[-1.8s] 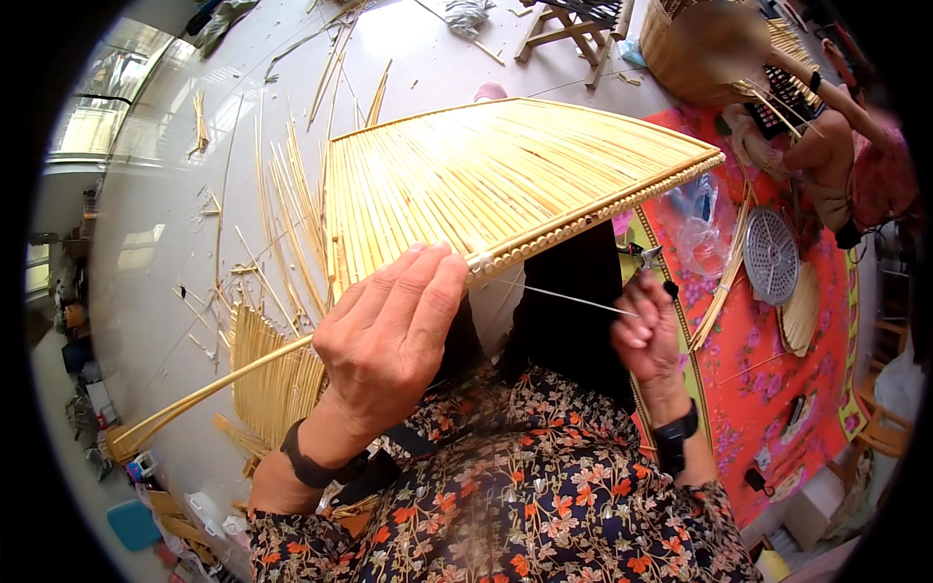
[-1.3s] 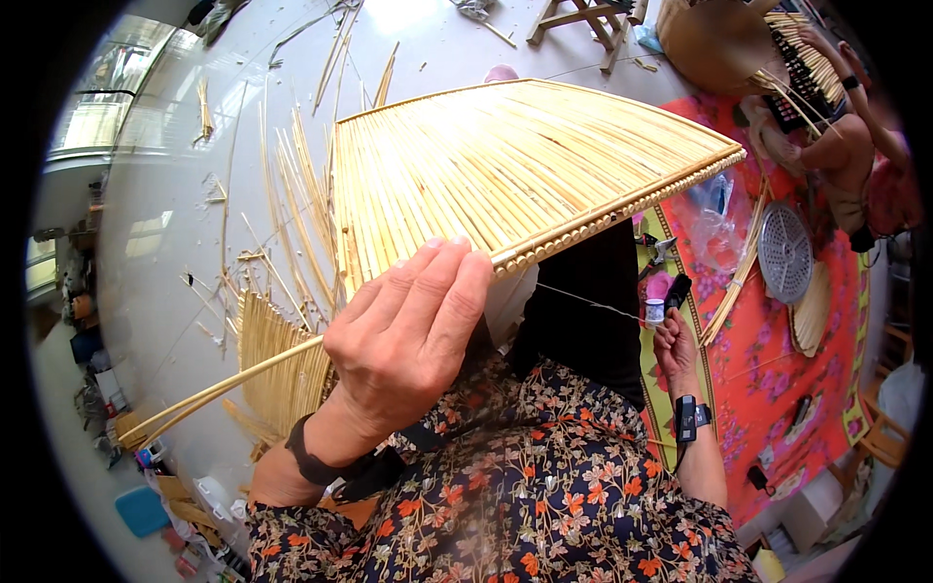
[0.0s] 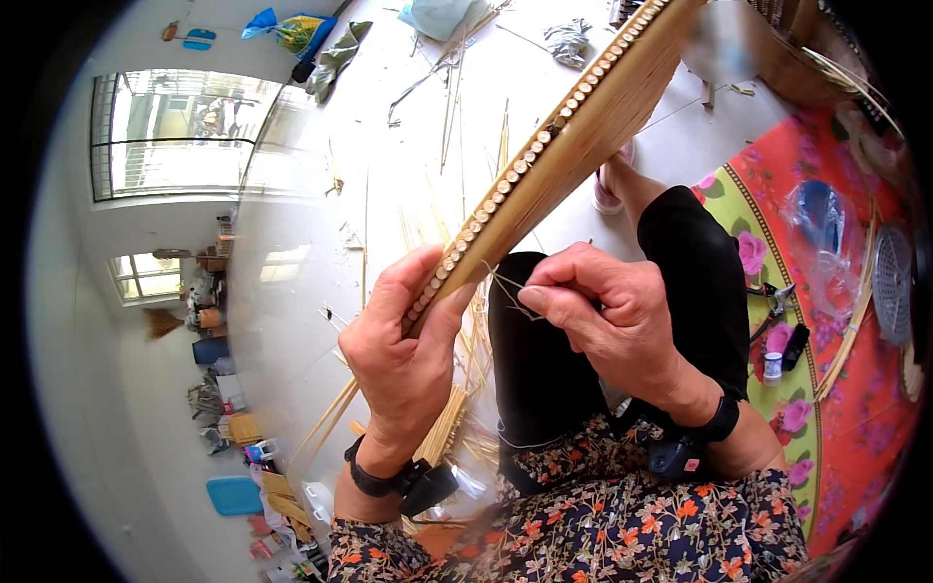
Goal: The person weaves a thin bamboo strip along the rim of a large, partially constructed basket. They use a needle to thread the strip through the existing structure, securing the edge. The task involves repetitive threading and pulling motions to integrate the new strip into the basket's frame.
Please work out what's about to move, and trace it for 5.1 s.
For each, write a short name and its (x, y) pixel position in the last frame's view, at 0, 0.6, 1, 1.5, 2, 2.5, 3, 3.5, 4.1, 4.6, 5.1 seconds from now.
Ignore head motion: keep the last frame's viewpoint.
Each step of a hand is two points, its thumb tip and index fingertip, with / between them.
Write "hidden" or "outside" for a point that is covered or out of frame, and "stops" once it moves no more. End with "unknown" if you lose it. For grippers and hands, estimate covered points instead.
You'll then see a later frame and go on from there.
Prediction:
woven bamboo basket panel: (571, 153) (556, 153) (588, 199) (605, 230) (603, 224) (607, 225) (609, 227) stops
needle with white thread: (504, 281) (492, 273) (542, 306) hidden hidden hidden hidden hidden hidden hidden hidden
left hand: (460, 283)/(433, 250) (453, 286)/(425, 253) (510, 318)/(491, 279) (531, 364)/(528, 309) (540, 348)/(549, 315) (548, 348)/(560, 320) (552, 345)/(559, 321) (552, 345)/(562, 320) (552, 349)/(564, 323) (549, 346)/(559, 321) (556, 351)/(567, 324)
right hand: (532, 296)/(535, 293) (515, 286)/(505, 279) (554, 310)/(536, 303) (598, 346)/(583, 343) (615, 341)/(608, 332) (625, 334)/(618, 322) (633, 338)/(623, 332) (631, 330)/(622, 314) (626, 332)/(621, 317) (628, 335)/(621, 322) (631, 334)/(621, 328)

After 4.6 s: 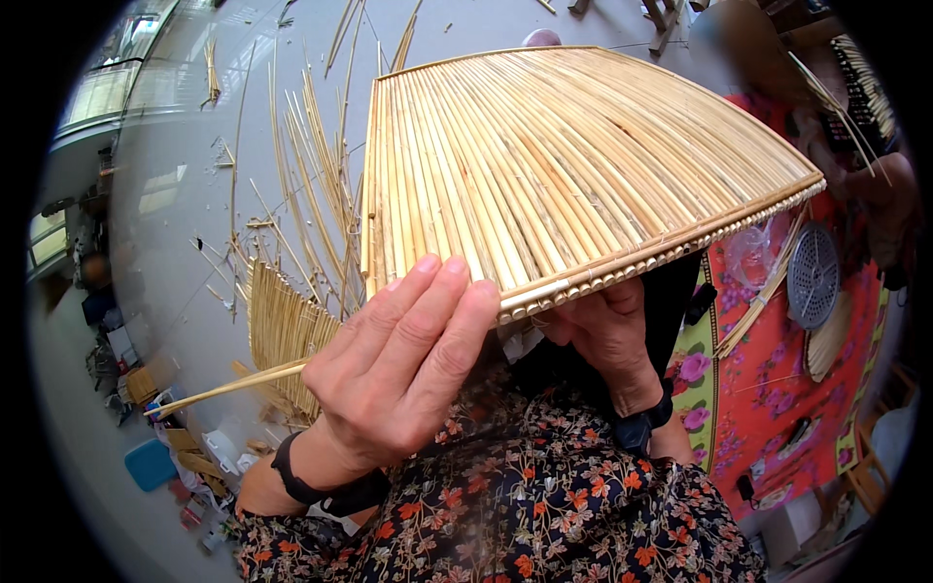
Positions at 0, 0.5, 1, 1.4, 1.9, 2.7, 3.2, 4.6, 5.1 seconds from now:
woven bamboo basket panel: (558, 169) (561, 171) (557, 168) (559, 168) (562, 167) (573, 152) (550, 218) (515, 251) (464, 257)
right hand: (552, 295)/(545, 278) (557, 295)/(545, 287) (556, 288)/(540, 278) (560, 287)/(543, 274) (562, 296)/(550, 283) (607, 273)/(603, 210) (663, 375)/(683, 347) unknown

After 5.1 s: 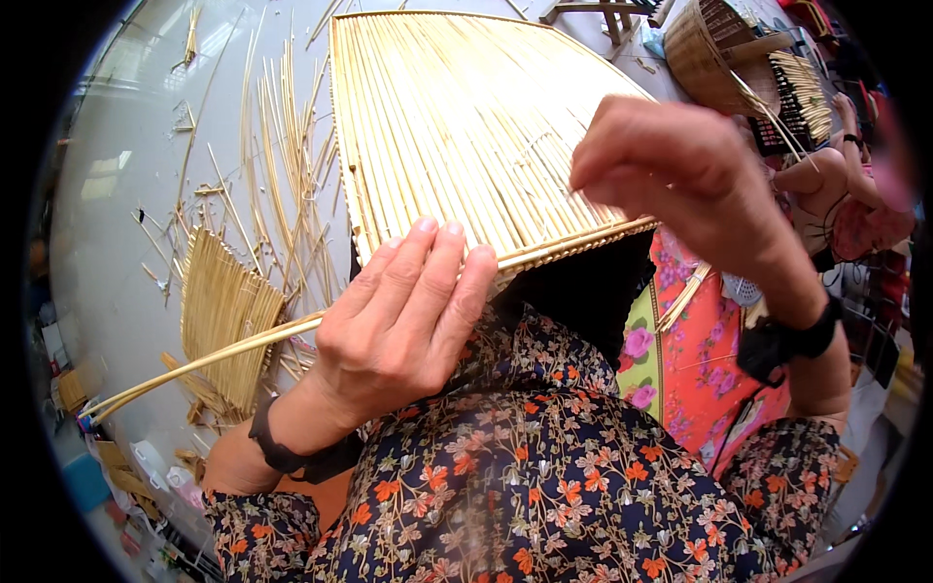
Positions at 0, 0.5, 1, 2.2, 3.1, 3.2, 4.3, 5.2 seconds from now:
woven bamboo basket panel: (488, 134) (491, 134) (489, 133) (484, 137) (477, 129) (478, 127) (476, 115) (487, 116)
needle with white thread: (570, 194) (535, 248) (535, 248) hidden hidden hidden hidden hidden
left hand: (456, 286)/(474, 247) (445, 288)/(467, 249) (446, 292)/(467, 253) (450, 292)/(467, 255) (462, 285)/(471, 244) (459, 284)/(472, 249) (450, 246)/(470, 211) (451, 254)/(468, 220)
right hand: (594, 188)/(584, 177) (559, 253)/(544, 238) (560, 252)/(548, 237) (573, 253)/(566, 239) (545, 257)/(568, 245) (546, 258)/(568, 249) (519, 216)/(535, 205) (518, 230)/(528, 212)

